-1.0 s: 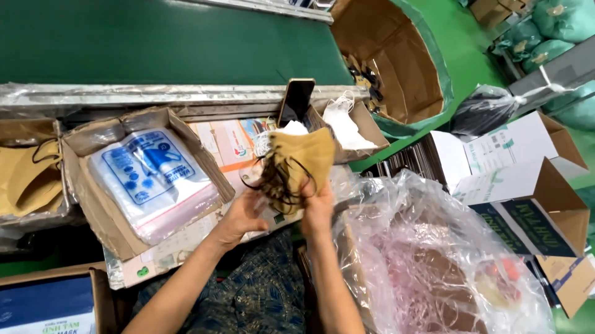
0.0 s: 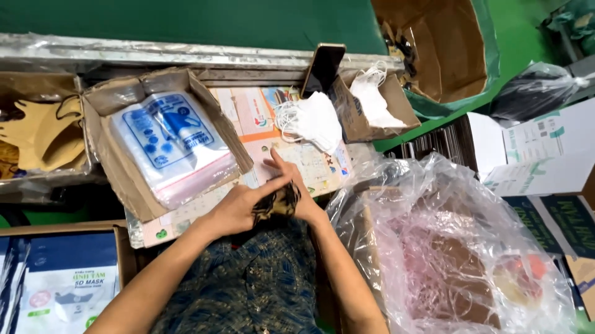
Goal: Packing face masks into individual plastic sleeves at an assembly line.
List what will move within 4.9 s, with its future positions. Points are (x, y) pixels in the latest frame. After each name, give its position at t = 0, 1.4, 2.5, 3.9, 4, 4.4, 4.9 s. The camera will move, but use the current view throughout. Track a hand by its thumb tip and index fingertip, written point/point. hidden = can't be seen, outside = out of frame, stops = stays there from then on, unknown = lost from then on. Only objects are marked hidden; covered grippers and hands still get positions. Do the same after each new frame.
stack of tan face masks with black loops: (276, 201) (292, 162) (294, 203) (324, 201) (323, 207) (308, 216) (323, 127)
clear plastic sleeve: hidden (258, 174) (292, 197) (322, 197) (320, 202) (305, 209) (319, 119)
left hand: (273, 210)/(286, 169) (251, 156)/(254, 139) (298, 191)/(306, 173) (324, 187)/(324, 154) (325, 189)/(326, 158) (284, 171)/(300, 166) (268, 100)/(264, 84)
right hand: (264, 203)/(271, 154) (281, 176)/(284, 167) (310, 204)/(319, 192) (424, 215)/(433, 192) (375, 202)/(383, 176) (359, 196)/(348, 184) (364, 116)/(372, 120)

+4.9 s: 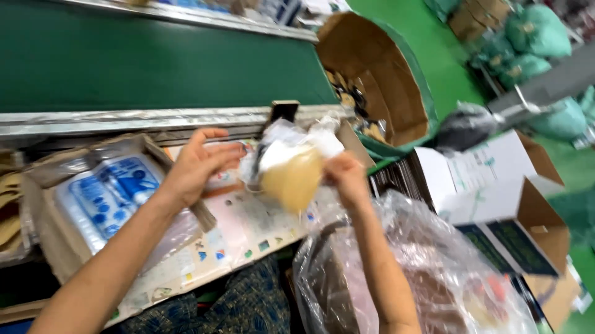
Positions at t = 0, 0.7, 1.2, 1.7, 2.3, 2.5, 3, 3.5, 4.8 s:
stack of tan face masks with black loops: outside outside outside outside outside outside outside (232, 160) (262, 269)
left hand: (234, 158)/(229, 144) (38, 72)/outside (56, 83)/(14, 41) (51, 85)/(23, 47) (53, 87)/(34, 48) (59, 89)/(41, 47) (47, 70)/(8, 32) (214, 161)/(221, 147) (249, 273)/(242, 238)
right hand: (326, 164)/(333, 166) (281, 151)/(278, 144) (236, 200)/(235, 195) (248, 197)/(241, 209) (246, 200)/(238, 213) (246, 201)/(238, 213) (243, 200)/(237, 211) (259, 159)/(271, 122) (254, 265)/(257, 243)

